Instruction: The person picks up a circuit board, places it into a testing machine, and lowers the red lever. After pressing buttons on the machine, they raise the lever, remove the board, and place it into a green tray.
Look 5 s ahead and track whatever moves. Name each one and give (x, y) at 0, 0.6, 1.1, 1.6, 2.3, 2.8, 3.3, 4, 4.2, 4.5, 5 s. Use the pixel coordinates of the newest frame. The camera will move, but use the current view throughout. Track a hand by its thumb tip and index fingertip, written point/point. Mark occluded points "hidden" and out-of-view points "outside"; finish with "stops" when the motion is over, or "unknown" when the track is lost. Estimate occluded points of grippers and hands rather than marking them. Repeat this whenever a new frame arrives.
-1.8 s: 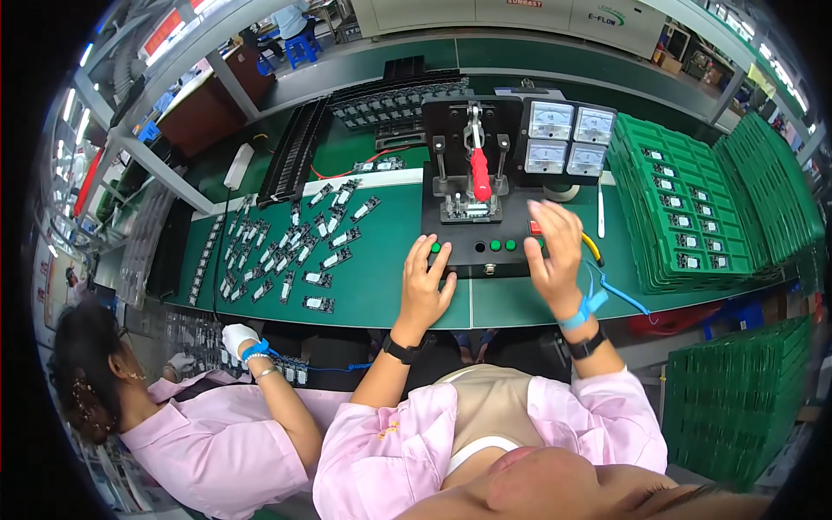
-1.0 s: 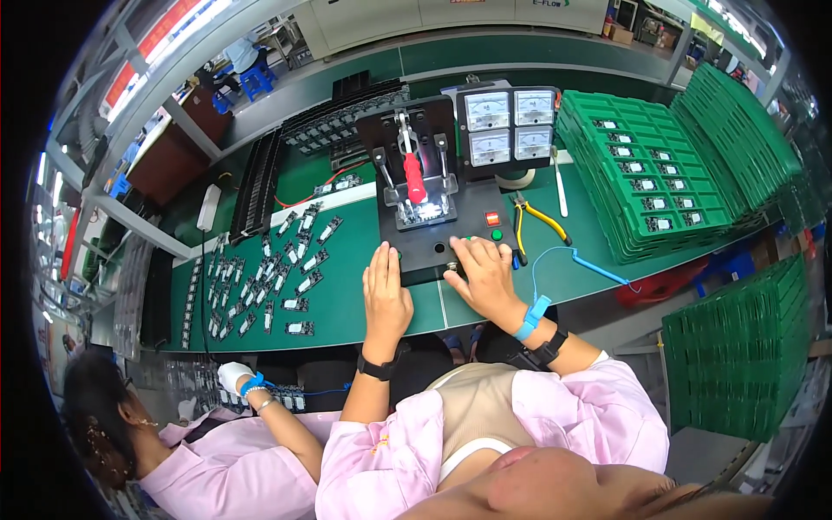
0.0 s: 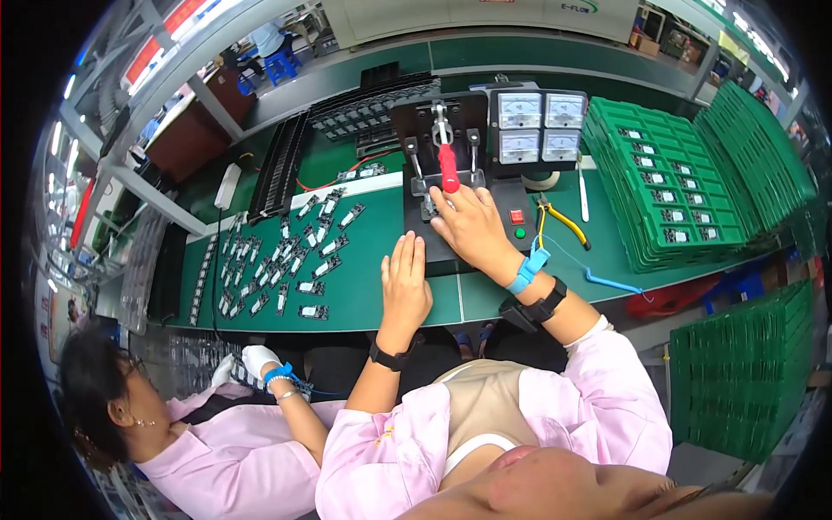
red-handled clamp lever: (449, 168) (429, 66) (429, 66) (429, 66) (429, 66) (429, 66) (442, 160) (444, 170) stops
small circuit board: hidden (438, 210) (481, 199) (554, 158) (624, 122) stops
small circuit board: (313, 312) hidden hidden (328, 324) (434, 235) (441, 205) (448, 207) (448, 207) (448, 207) (448, 207) hidden
left hand: (414, 278)/(420, 239) (335, 302)/(326, 276) (323, 321)/(323, 298) (327, 330)/(330, 316) (432, 261)/(423, 250) (439, 276)/(433, 243) (437, 275)/(432, 244) (433, 276)/(430, 245) (418, 272)/(419, 237) (404, 279)/(415, 240) (407, 279)/(420, 238)
right hand: (443, 218)/(436, 189) (449, 187)/(444, 170) (523, 206)/(512, 195) (637, 113)/(632, 110) (461, 244)/(446, 228) (464, 218)/(453, 203) (447, 136)/(413, 106) (496, 251)/(502, 216) (476, 273)/(479, 239) (480, 267)/(484, 232) (446, 217)/(436, 187)

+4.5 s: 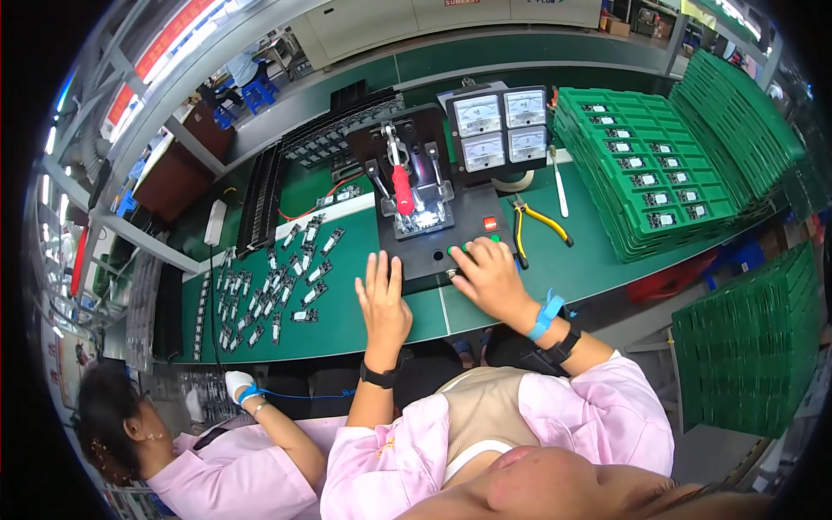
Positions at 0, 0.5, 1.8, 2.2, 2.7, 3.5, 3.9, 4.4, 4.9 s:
red-handled clamp lever: (402, 190) (411, 187) (379, 85) stops
small circuit board: (422, 221) hidden (503, 175) (658, 139) (651, 135) stops
small circuit board: (304, 316) (304, 316) (321, 332) (315, 321) (422, 266) (415, 223) stops
left hand: (389, 297)/(394, 258) (392, 297)/(399, 256) (324, 339)/(314, 320) (328, 326)/(315, 316) (398, 265)/(400, 278) (417, 286)/(416, 263) (416, 291)/(415, 266) unknown
right hand: (462, 277)/(460, 243) (421, 232)/(407, 204) (532, 187)/(517, 173) (666, 141)/(659, 137) (470, 276)/(443, 261) (436, 229)/(427, 219) (406, 140)/(416, 95) (488, 254)/(485, 223) (454, 288)/(451, 252)

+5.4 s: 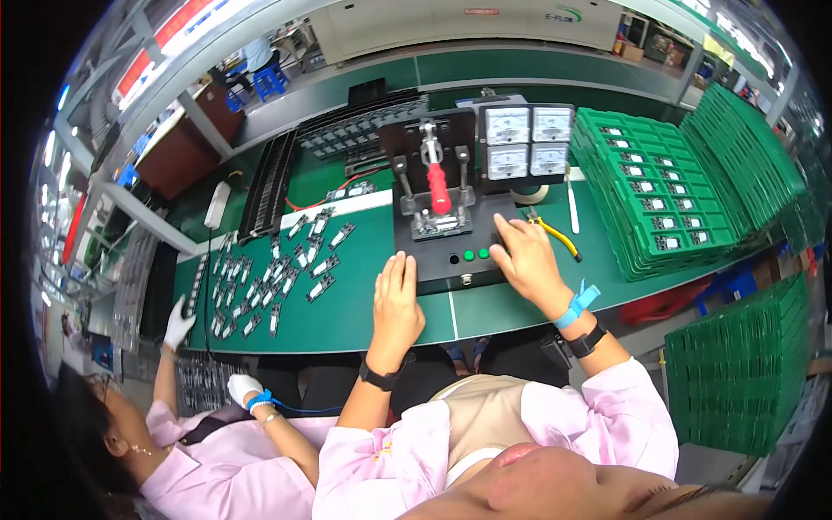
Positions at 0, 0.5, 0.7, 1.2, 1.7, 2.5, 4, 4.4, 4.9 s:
red-handled clamp lever: (438, 188) (438, 187) (438, 181) (422, 82) (422, 82) (422, 82) (420, 63) (441, 189) (441, 189)
small circuit board: (441, 224) (441, 224) (441, 224) (431, 224) (576, 131) (610, 124) stops
small circuit board: (320, 287) (320, 287) (320, 287) (324, 285) (329, 301) (382, 290) (444, 224) stops
left hand: (406, 297)/(410, 258) (406, 299)/(410, 260) (396, 296)/(398, 261) (332, 311)/(325, 292) (328, 314)/(323, 299) (388, 288)/(382, 286) (427, 297)/(424, 267) unknown
right hand: (493, 249)/(496, 217) (434, 238)/(424, 210) (447, 219)/(420, 187) (451, 230)/(444, 221) (587, 143)/(578, 125) (495, 252)/(484, 230) (414, 108)/(437, 65) (492, 256)/(495, 223) (469, 289)/(469, 256)

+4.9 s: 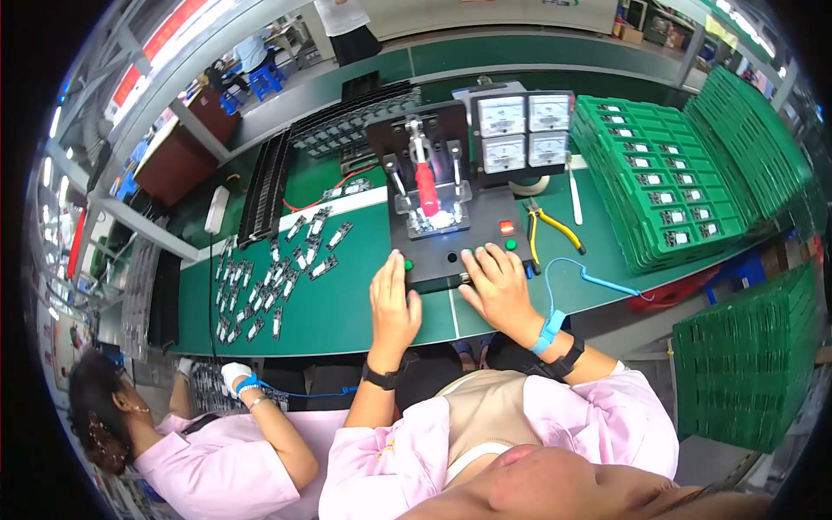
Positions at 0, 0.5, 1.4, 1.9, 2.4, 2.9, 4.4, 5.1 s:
red-handled clamp lever: (426, 188) (426, 188) (424, 187) (401, 77) (401, 77) (401, 77) (401, 77) (421, 166)
small circuit board: (438, 221) (438, 221) (425, 225) (417, 227) (418, 218) (446, 234) (656, 133) (656, 133)
small circuit board: (324, 266) (324, 266) (324, 266) (326, 267) (326, 271) (353, 272) (425, 223) (435, 220)
left hand: (410, 295)/(404, 256) (402, 295)/(404, 254) (390, 295)/(392, 268) (325, 295)/(321, 273) (330, 287)/(324, 265) (353, 287)/(350, 260) (430, 291)/(425, 261) (426, 289)/(423, 260)
right hand: (467, 286)/(465, 253) (490, 246)/(499, 213) (429, 259)/(393, 211) (434, 232)/(430, 224) (440, 228)/(437, 215) (470, 251)/(459, 233) (454, 230)/(437, 213) (449, 143)/(380, 127)

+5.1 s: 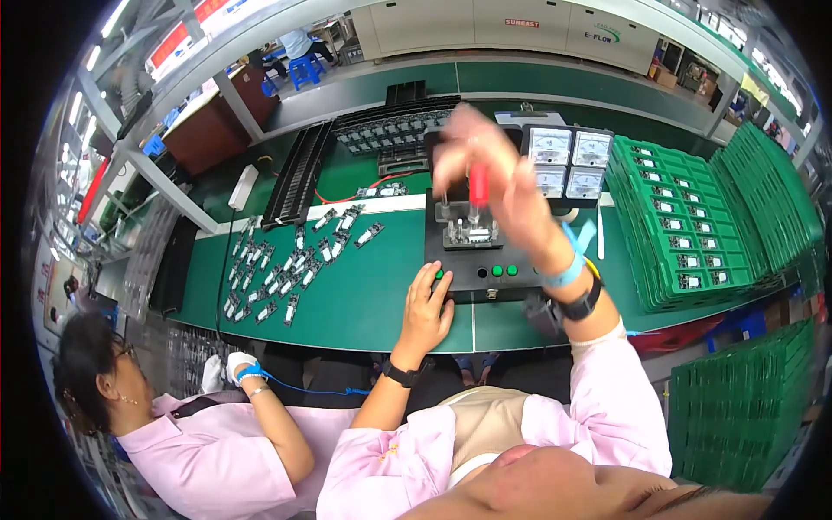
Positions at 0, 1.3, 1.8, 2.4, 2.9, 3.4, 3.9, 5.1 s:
red-handled clamp lever: (478, 182) (470, 199) (473, 198) (470, 85) (469, 94) stops
small circuit board: (473, 235) (473, 235) (473, 235) (473, 235) (459, 232) (676, 158) hidden (677, 171)
small circuit board: (368, 235) (368, 235) (368, 235) (368, 235) (370, 233) (369, 276) (419, 312) (466, 231)
left hand: (448, 301)/(451, 272) (421, 303)/(437, 262) (424, 305)/(437, 266) (378, 267)/(382, 249) (366, 246)/(367, 238) (368, 290)/(359, 265) (426, 308)/(425, 300) (451, 307)/(453, 275)
right hand: (516, 166)/(448, 137) (516, 274)/(529, 241) (460, 245)/(459, 216) (487, 153)/(475, 105) (480, 247)/(472, 238) (680, 163)/(676, 158) (603, 211)/(592, 201) (488, 240)/(480, 228)

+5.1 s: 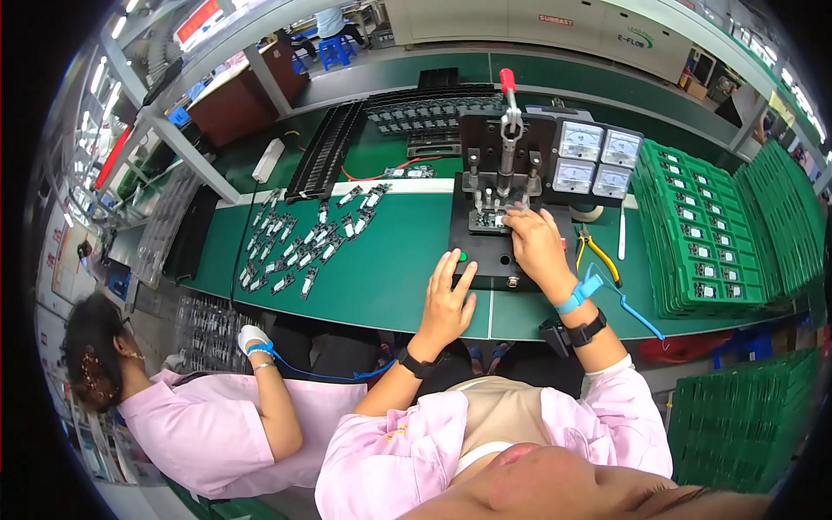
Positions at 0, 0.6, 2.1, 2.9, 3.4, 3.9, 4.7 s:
red-handled clamp lever: (507, 81) (507, 81) (507, 81) (507, 81) (507, 81) (495, 185) (515, 80)
left hand: (470, 295)/(475, 263) (477, 297)/(480, 267) (465, 293)/(470, 264) (452, 291)/(458, 253) (455, 288)/(458, 252) (447, 287)/(452, 252) (341, 286)/(330, 264)
right hand: (513, 231)/(506, 219) (499, 251)/(496, 217) (543, 272)/(552, 250) (500, 293)/(516, 258) (511, 249)/(519, 216) (481, 246)/(471, 211) (516, 230)/(508, 220)

